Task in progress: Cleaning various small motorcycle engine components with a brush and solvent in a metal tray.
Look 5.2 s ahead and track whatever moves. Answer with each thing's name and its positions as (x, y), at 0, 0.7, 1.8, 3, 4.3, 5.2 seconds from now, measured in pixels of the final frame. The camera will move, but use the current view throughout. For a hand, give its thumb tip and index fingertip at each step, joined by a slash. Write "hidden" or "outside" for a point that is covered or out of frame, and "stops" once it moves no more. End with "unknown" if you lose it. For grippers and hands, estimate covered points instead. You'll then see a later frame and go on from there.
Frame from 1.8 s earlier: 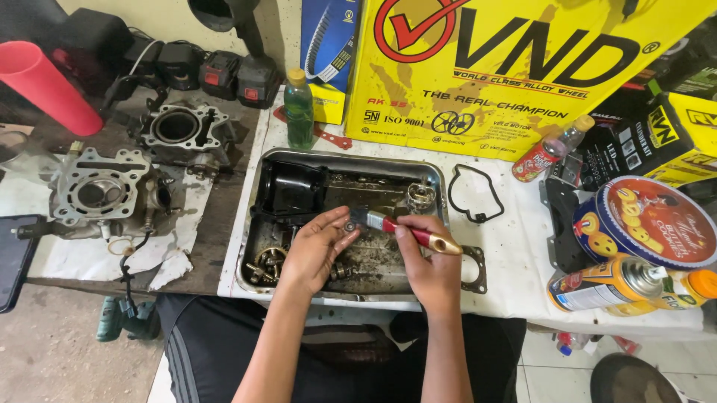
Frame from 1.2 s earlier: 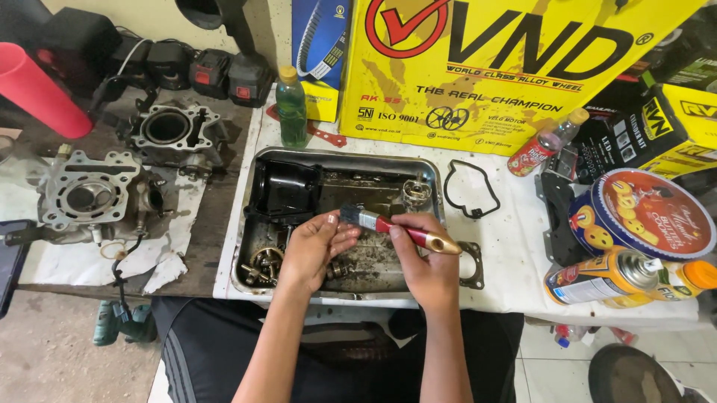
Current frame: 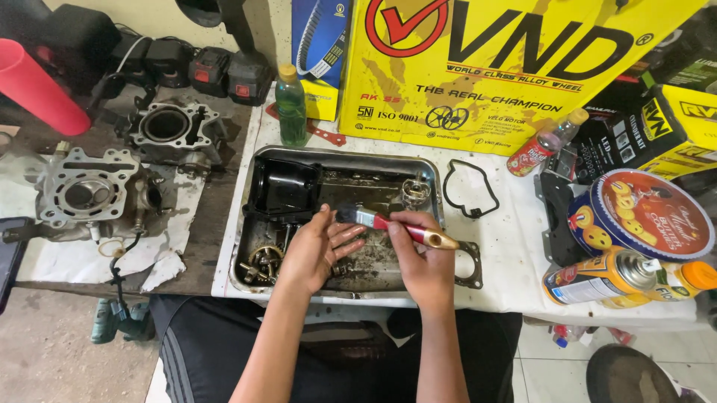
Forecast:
red-handled paintbrush: (400, 227) (442, 221) (464, 223) (458, 223) (406, 228) (412, 227)
small metal ring part: hidden (360, 207) hidden hidden hidden (351, 224)
left hand: (324, 206)/(346, 210) (295, 255)/(294, 253) (358, 209)/(357, 196) (362, 202)/(363, 197) (344, 218)/(351, 210) (338, 212)/(346, 222)
right hand: (387, 229)/(388, 219) (436, 222)/(438, 213) (459, 221)/(462, 213) (451, 221)/(452, 214) (398, 228)/(400, 219) (412, 228)/(410, 216)

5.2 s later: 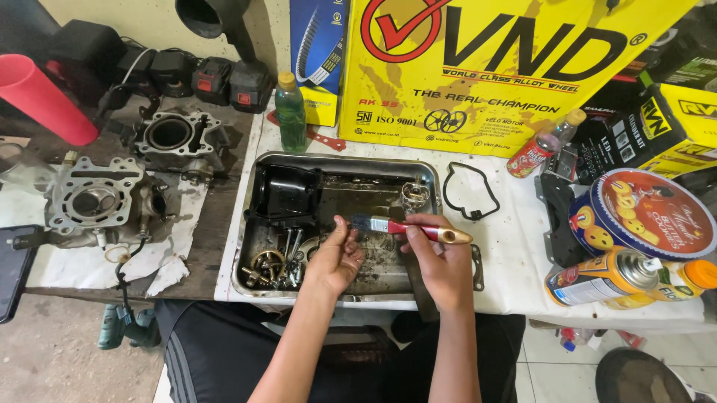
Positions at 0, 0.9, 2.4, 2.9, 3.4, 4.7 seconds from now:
red-handled paintbrush: (408, 228) (404, 229) (425, 226) (416, 227) (415, 233) (409, 231)
left hand: (336, 215)/(345, 226) (333, 212)/(343, 234) (349, 218)/(351, 215) (347, 219)/(350, 211) (332, 214)/(340, 222) (341, 222)/(342, 222)
right hand: (408, 229)/(406, 218) (404, 228)/(402, 220) (428, 224)/(425, 217) (419, 224)/(415, 219) (411, 233)/(410, 225) (408, 233)/(407, 223)

